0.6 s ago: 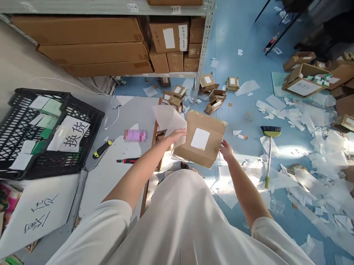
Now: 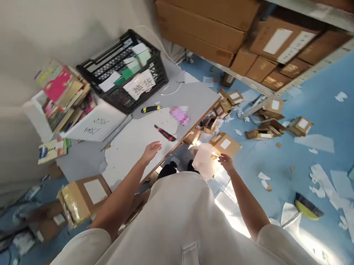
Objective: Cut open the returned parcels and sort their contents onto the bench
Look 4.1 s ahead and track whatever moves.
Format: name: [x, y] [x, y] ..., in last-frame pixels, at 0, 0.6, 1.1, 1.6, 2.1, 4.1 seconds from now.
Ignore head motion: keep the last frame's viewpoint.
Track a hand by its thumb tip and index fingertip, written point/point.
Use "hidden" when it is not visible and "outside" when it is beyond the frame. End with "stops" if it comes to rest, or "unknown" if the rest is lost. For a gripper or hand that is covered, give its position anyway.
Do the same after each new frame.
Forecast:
small taped cardboard parcel: [84, 199] [84, 199] [84, 199] [84, 199] [92, 193] [139, 152]
smartphone with pink screen: [180, 116] [177, 114] [172, 115] [171, 118] stops
left hand: [163, 145]/[161, 143] [136, 167]/[137, 167] [128, 166]/[131, 166] unknown
right hand: [219, 157]/[220, 156] [175, 125]/[176, 119] [173, 122]/[175, 115] [85, 177]/[88, 170] [95, 176]/[93, 173] [151, 144]/[150, 142]

